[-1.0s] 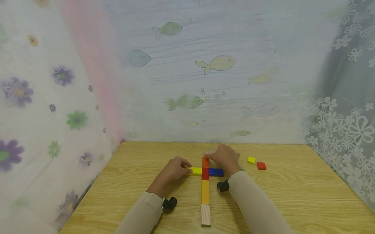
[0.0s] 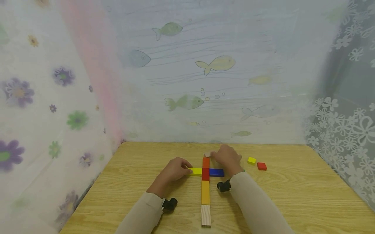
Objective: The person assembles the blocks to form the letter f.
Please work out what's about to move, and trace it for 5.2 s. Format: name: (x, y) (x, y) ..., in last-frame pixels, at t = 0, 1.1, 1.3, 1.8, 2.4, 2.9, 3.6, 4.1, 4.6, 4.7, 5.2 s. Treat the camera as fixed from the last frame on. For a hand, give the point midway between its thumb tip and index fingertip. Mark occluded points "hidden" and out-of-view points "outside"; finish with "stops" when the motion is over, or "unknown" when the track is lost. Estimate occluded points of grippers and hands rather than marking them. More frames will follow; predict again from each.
right hand: (214, 157) (213, 158) (214, 158) (217, 155) (231, 151) (240, 152) (250, 159) (251, 162) stops

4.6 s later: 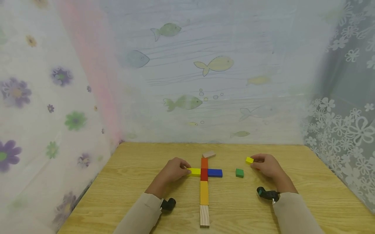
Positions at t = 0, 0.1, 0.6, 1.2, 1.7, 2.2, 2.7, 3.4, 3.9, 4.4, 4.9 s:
small yellow cube: (250, 160) (249, 160) (250, 159) (249, 159) (246, 157) (242, 154) (235, 152) (226, 153) (223, 154) (221, 153) (219, 152)
right hand: (249, 162) (249, 162) (250, 161) (248, 160) (245, 158) (242, 155) (235, 153) (225, 153) (223, 154) (221, 154) (219, 153)

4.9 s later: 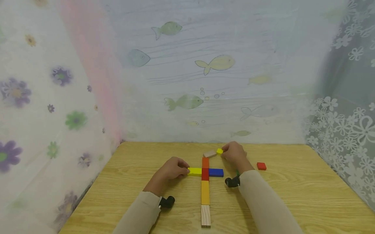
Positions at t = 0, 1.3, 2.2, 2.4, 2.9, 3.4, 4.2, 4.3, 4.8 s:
right hand: (220, 152) (219, 152) (219, 152) (219, 152) (220, 151) (231, 155) (237, 164) (236, 166) (236, 169)

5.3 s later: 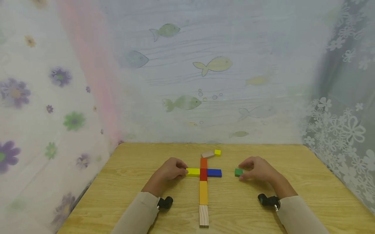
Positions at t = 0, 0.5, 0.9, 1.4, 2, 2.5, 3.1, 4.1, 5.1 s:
small green cube: (238, 172) (239, 173) (238, 171) (238, 170) (236, 164) (232, 157) (230, 156) (226, 154) (225, 155)
right hand: (237, 172) (238, 174) (238, 173) (238, 171) (235, 166) (232, 158) (230, 158) (226, 157) (225, 158)

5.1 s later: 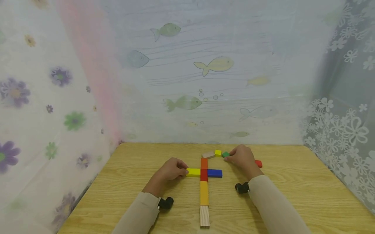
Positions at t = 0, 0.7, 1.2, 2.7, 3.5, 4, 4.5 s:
right hand: (226, 158) (225, 159) (225, 159) (233, 155) (248, 155) (252, 156) (254, 162)

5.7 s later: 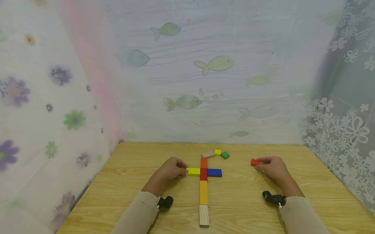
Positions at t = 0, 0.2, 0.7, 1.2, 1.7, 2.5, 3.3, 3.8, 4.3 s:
small red cube: (255, 162) (255, 162) (252, 158) (247, 156) (239, 155) (232, 159) stops
right hand: (255, 164) (254, 163) (250, 160) (246, 157) (238, 156) (232, 160) stops

